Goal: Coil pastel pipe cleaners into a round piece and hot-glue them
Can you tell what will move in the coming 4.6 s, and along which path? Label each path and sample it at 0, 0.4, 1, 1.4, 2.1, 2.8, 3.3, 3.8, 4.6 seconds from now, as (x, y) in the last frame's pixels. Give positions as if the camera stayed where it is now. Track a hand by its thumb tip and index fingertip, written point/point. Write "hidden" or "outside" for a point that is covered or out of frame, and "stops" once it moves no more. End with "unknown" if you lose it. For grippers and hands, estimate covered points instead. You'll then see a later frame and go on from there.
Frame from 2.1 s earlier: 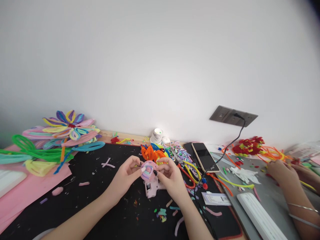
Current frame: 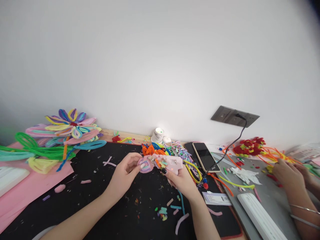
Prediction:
pastel pipe cleaner coil: (146, 165) (145, 165) (144, 163) (145, 165) (145, 164) (145, 166) (144, 163) (143, 161) (134, 153)
left hand: (143, 164)/(142, 159) (143, 163)/(141, 159) (142, 162)/(141, 159) (142, 165)/(143, 162) (141, 164)/(142, 164) (141, 165)/(144, 165) (140, 163)/(141, 163) (140, 161)/(139, 161) (133, 154)/(127, 150)

